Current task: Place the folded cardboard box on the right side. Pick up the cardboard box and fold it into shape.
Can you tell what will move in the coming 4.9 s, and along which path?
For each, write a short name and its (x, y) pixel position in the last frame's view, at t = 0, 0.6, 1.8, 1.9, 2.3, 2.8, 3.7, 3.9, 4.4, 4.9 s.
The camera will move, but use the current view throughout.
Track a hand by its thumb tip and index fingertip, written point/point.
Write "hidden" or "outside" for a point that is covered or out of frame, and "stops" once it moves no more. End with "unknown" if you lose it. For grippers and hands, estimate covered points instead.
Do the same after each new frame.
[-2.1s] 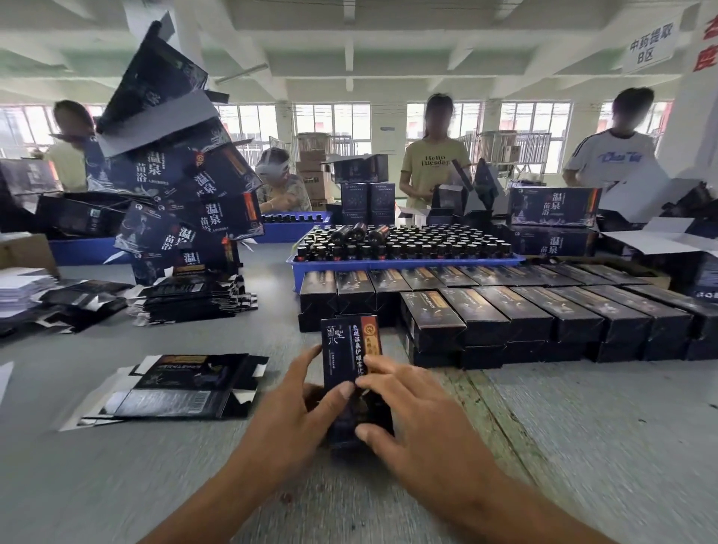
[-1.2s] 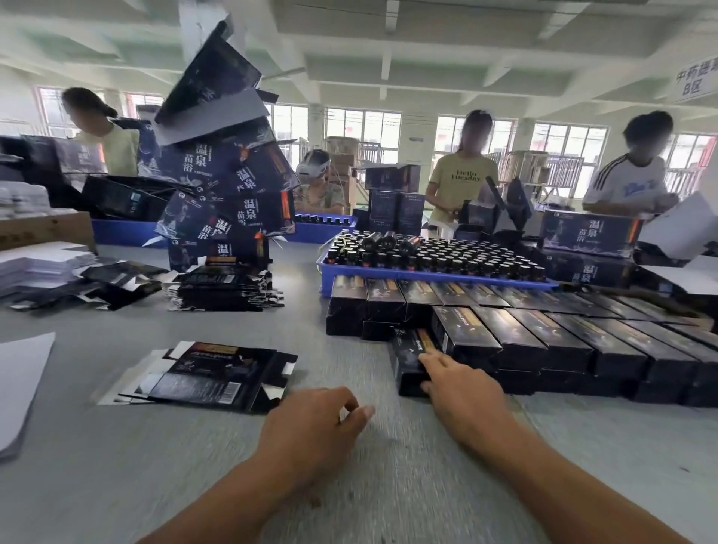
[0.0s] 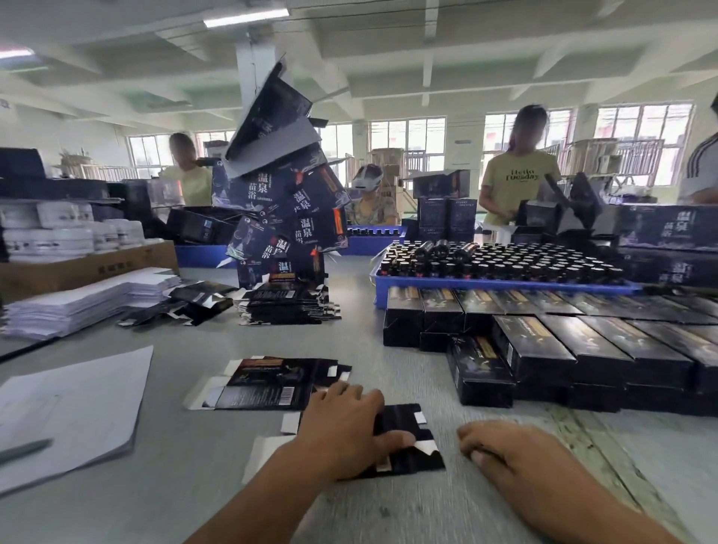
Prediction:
black printed cardboard box: (353, 442) (382, 453) (419, 406) (423, 408) (430, 398) (429, 392) (421, 386) (425, 391) (427, 390) (432, 388)
left hand: (411, 438)/(375, 414) (438, 416)/(417, 370) (465, 451)/(435, 372) (468, 454)/(441, 373) (470, 448)/(470, 370) (454, 444)/(465, 373) (437, 435)/(453, 370) (447, 442)/(464, 376) (445, 441)/(464, 380) (451, 436)/(455, 357)
right hand: (471, 445)/(459, 450) (469, 413)/(464, 417) (482, 404)/(491, 401) (477, 405)/(475, 386) (487, 400)/(480, 352) (488, 393)/(489, 349) (469, 438)/(465, 356) (479, 411)/(474, 363) (473, 409)/(491, 355) (488, 400)/(470, 359)

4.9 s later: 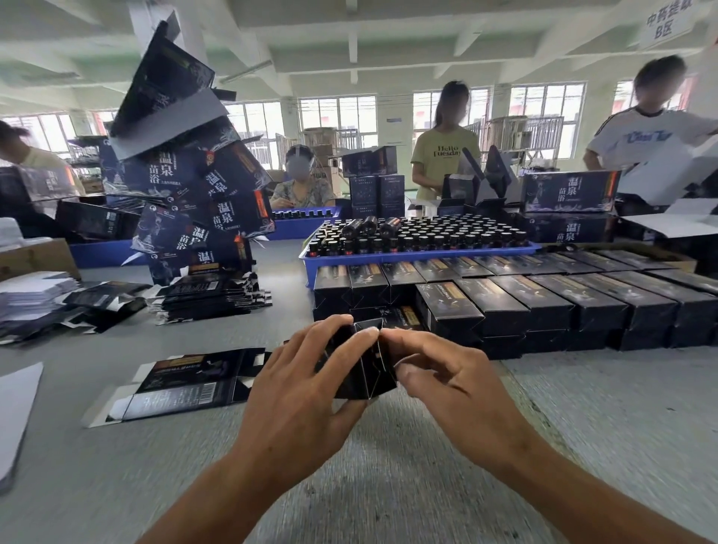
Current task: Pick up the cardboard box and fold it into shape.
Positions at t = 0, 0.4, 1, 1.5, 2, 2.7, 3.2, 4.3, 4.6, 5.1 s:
black printed cardboard box: (346, 361) (355, 370) (359, 368) (357, 368) (360, 362) (377, 387) (381, 391) stops
left hand: (370, 405)/(366, 328) (380, 409)/(363, 314) (383, 406)/(363, 315) (392, 411)/(383, 320) (343, 343)/(325, 306) (366, 375)/(347, 313) (371, 381)/(360, 328) (348, 346)/(358, 334) stops
right hand: (398, 365)/(379, 328) (391, 364)/(384, 359) (394, 360)/(388, 354) (391, 363)/(396, 309) (394, 418)/(384, 375) (400, 360)/(405, 314) (407, 345)/(403, 304) (416, 337)/(410, 301) (416, 334)/(394, 318) (414, 339)/(392, 320)

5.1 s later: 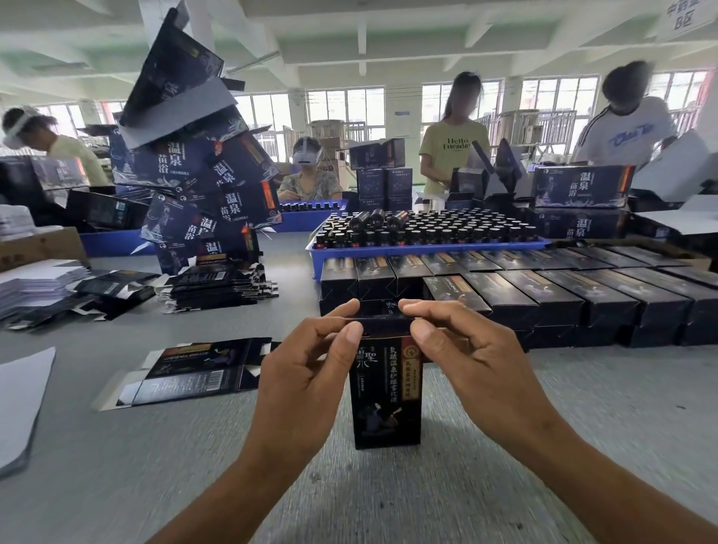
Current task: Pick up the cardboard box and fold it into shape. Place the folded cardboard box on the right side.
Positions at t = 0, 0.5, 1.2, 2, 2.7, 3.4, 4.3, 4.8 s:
black printed cardboard box: (386, 385) (386, 384) (351, 355) (397, 310) (413, 300) stops
black printed cardboard box: (196, 370) (196, 370) (196, 370) (196, 370) (267, 401) (308, 412) (342, 378) (353, 365)
left hand: (354, 331)/(363, 326) (360, 339)/(370, 323) (324, 331)/(306, 310) (350, 377)/(349, 368) (340, 390)/(309, 378) (372, 449)/(341, 356) (398, 427)/(363, 349) (404, 414)/(373, 325)
right hand: (422, 329)/(401, 310) (418, 335)/(400, 322) (377, 430)/(346, 354) (391, 349)/(397, 279) (389, 398)/(386, 399) (399, 387)/(383, 378) (392, 374)/(389, 362) (399, 365)/(394, 337)

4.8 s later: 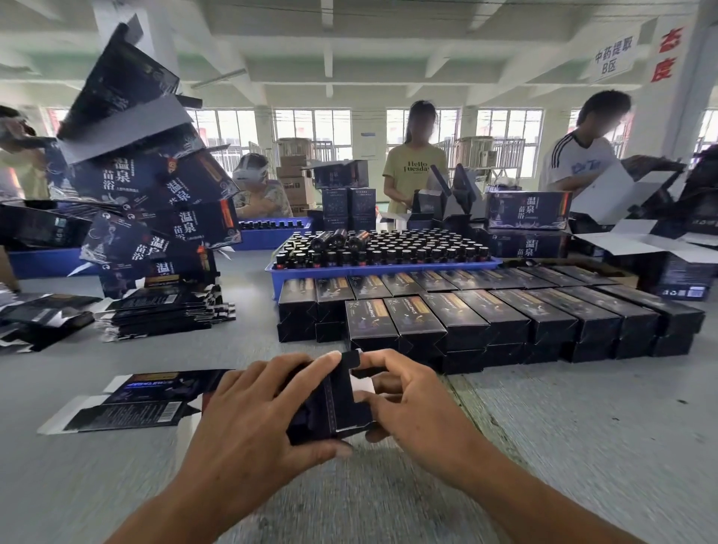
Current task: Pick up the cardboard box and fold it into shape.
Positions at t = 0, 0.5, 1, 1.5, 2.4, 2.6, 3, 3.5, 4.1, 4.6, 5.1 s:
black printed cardboard box: (297, 402) (306, 391) (289, 385) (290, 385) (291, 381) (299, 388) (303, 394) (306, 392) (324, 365) (338, 408) (332, 420)
left hand: (354, 447)/(326, 353) (341, 430)/(339, 353) (331, 431)/(337, 361) (326, 431)/(332, 359) (331, 416)/(325, 350) (341, 428)/(318, 328) (343, 428)/(323, 333) (342, 435)/(320, 334) (311, 370)/(285, 313) (327, 398)/(302, 324) (325, 390)/(325, 341)
right hand: (352, 394)/(348, 364) (357, 380)/(347, 339) (357, 373)/(365, 315) (344, 381)/(339, 346) (362, 386)/(339, 354) (349, 379)/(347, 362) (349, 386)/(343, 379) (348, 382)/(346, 371) (361, 423)/(354, 376) (361, 370)/(369, 330) (354, 372)/(354, 328)

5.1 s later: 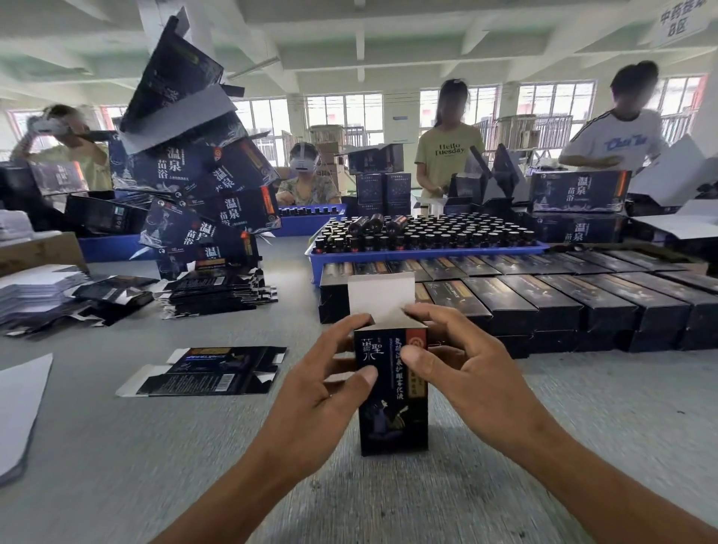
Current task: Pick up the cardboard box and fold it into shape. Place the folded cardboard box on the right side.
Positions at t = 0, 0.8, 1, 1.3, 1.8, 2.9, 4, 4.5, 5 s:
black printed cardboard box: (393, 388) (389, 395) (388, 392) (388, 392) (390, 391) (345, 368) (344, 342) (366, 331) (366, 331)
black printed cardboard box: (209, 371) (209, 371) (209, 371) (209, 371) (209, 371) (209, 371) (188, 371) (268, 421) (287, 430)
left hand: (374, 365)/(375, 318) (365, 347)/(375, 338) (363, 338)/(375, 338) (363, 346)/(356, 334) (354, 345)/(367, 318) (342, 355)/(313, 298) (262, 361)/(264, 341) (349, 396)/(319, 405) (348, 449)/(314, 406)
right hand: (404, 349)/(405, 305) (424, 331)/(412, 309) (420, 332)/(414, 317) (419, 339)/(405, 315) (414, 344)/(397, 328) (381, 401)/(378, 329) (385, 386)/(350, 340) (394, 402)/(373, 394) (404, 397)/(378, 373)

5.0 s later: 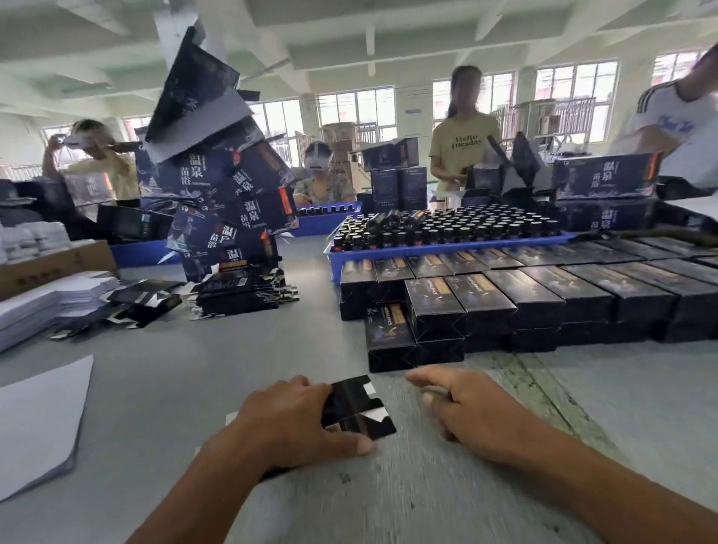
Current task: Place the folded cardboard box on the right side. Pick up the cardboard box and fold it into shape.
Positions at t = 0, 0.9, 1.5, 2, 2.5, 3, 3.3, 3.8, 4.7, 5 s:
black printed cardboard box: (314, 424) (366, 379) (368, 366) (368, 365) (366, 354) (369, 349) (375, 353) (383, 362) (388, 349) (399, 349)
left hand: (375, 442)/(339, 401) (416, 421)/(389, 342) (405, 404)/(410, 344) (400, 408)/(405, 326) (391, 399)/(394, 335) (394, 392)/(396, 337) (403, 399)/(400, 325) (410, 404)/(391, 308) (414, 396)/(399, 308) (372, 332)/(368, 293)
right hand: (428, 391)/(401, 368) (418, 371)/(420, 362) (425, 359)/(419, 314) (427, 359)/(408, 335) (411, 372)/(403, 323) (422, 364)/(418, 309) (423, 348)/(415, 317) (419, 361)/(415, 350) (426, 353)/(433, 307) (423, 407)/(412, 365)

